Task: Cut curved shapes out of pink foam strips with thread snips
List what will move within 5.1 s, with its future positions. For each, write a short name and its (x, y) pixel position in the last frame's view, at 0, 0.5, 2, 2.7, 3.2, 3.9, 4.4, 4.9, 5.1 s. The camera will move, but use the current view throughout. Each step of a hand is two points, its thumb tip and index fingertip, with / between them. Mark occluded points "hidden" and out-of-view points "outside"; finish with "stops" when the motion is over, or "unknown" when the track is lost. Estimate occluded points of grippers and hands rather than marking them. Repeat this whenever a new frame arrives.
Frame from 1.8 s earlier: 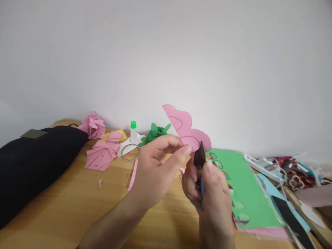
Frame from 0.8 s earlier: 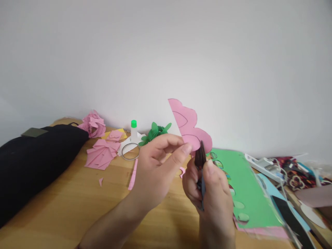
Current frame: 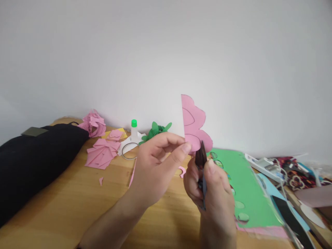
pink scalloped foam piece: (195, 126) (195, 125) (198, 126) (195, 128) (196, 128) (200, 129) (208, 134) stops

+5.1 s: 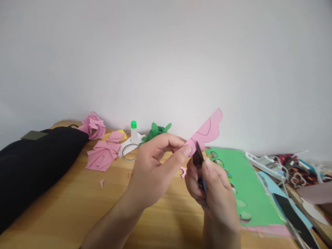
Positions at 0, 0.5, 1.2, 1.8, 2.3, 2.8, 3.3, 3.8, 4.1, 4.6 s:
pink scalloped foam piece: (205, 133) (206, 134) (209, 138) (210, 138) (211, 141) (211, 144) (211, 146) (213, 147) (208, 143) (200, 133)
thread snips with dark blades: (200, 167) (200, 167) (201, 167) (201, 167) (200, 166) (200, 166) (200, 167) (200, 167) (199, 166) (217, 160)
right hand: (204, 159)/(194, 183) (203, 160)/(195, 184) (204, 161)/(196, 184) (204, 160)/(199, 184) (203, 159)/(198, 182) (202, 159)/(198, 184) (203, 159)/(200, 184) (203, 159)/(202, 185) (202, 158)/(199, 183) (221, 151)/(202, 164)

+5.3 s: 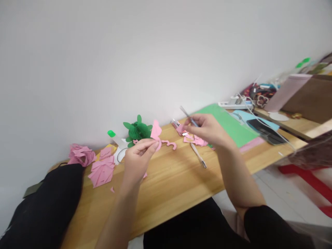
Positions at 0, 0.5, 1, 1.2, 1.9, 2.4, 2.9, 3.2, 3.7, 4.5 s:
pink scalloped foam piece: (156, 134) (165, 152) (171, 176) (171, 183) (129, 102) (144, 112) (144, 113) stops
thread snips with dark blades: (190, 118) (194, 138) (191, 170) (192, 172) (149, 130) (158, 130) stops
left hand: (159, 144)/(159, 145) (167, 168)/(168, 159) (151, 173)/(156, 176) (157, 174)/(158, 186) (125, 121)/(127, 126) (142, 126)/(143, 135) stops
right hand: (182, 130)/(183, 130) (185, 139)/(186, 144) (181, 182)/(188, 184) (181, 187)/(189, 189) (146, 124)/(147, 135) (160, 123)/(151, 141) (161, 123)/(155, 141) (160, 123)/(155, 141) (159, 122)/(158, 142) (159, 124)/(160, 144)

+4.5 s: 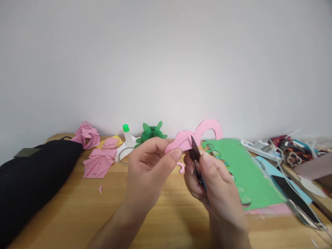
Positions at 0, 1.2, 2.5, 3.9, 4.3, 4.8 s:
pink scalloped foam piece: (192, 136) (196, 139) (194, 144) (185, 139) (182, 137) (182, 138)
left hand: (179, 149)/(181, 157) (177, 147)/(178, 152) (173, 142)/(175, 149) (180, 145)/(183, 152) (178, 143)/(184, 149) (177, 145)/(181, 152)
right hand: (199, 152)/(190, 175) (200, 153)/(193, 178) (198, 155)/(193, 181) stops

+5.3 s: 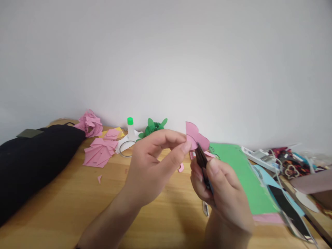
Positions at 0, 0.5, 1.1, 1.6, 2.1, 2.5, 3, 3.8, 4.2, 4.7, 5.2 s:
pink scalloped foam piece: (197, 138) (197, 137) (198, 139) (199, 138) (198, 139) (198, 140) (197, 140) (197, 144) (197, 144) (197, 147) (196, 147)
left hand: (188, 144)/(191, 150) (189, 143)/(192, 150) (190, 145)/(192, 152) (188, 144)/(191, 152) (187, 143)/(192, 153) (189, 145)/(195, 155) (190, 146)/(193, 158) (188, 148)/(191, 161) (188, 148)/(193, 160) (188, 151)/(191, 165) (187, 151)/(192, 161)

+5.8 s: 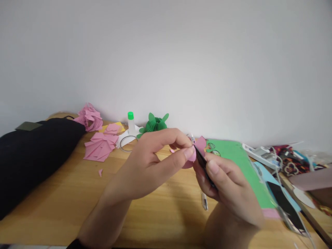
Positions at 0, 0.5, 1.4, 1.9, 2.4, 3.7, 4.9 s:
pink scalloped foam piece: (196, 150) (195, 153) (190, 151) (190, 150) (181, 159) stops
thread snips with dark blades: (204, 165) (204, 166) (224, 160) (217, 147) (185, 145) (184, 146) (211, 166)
left hand: (192, 150)/(195, 163) (189, 151)/(186, 165) (185, 148)/(193, 157) (189, 146)/(195, 156) (171, 168)/(172, 174) (172, 167)/(175, 170) (148, 166)/(149, 166)
right hand: (207, 160)/(210, 188) (205, 161)/(209, 189) (235, 146)/(209, 165) (198, 148)/(200, 156) (182, 152)/(186, 153) (178, 150)/(178, 151) (200, 166)/(202, 165)

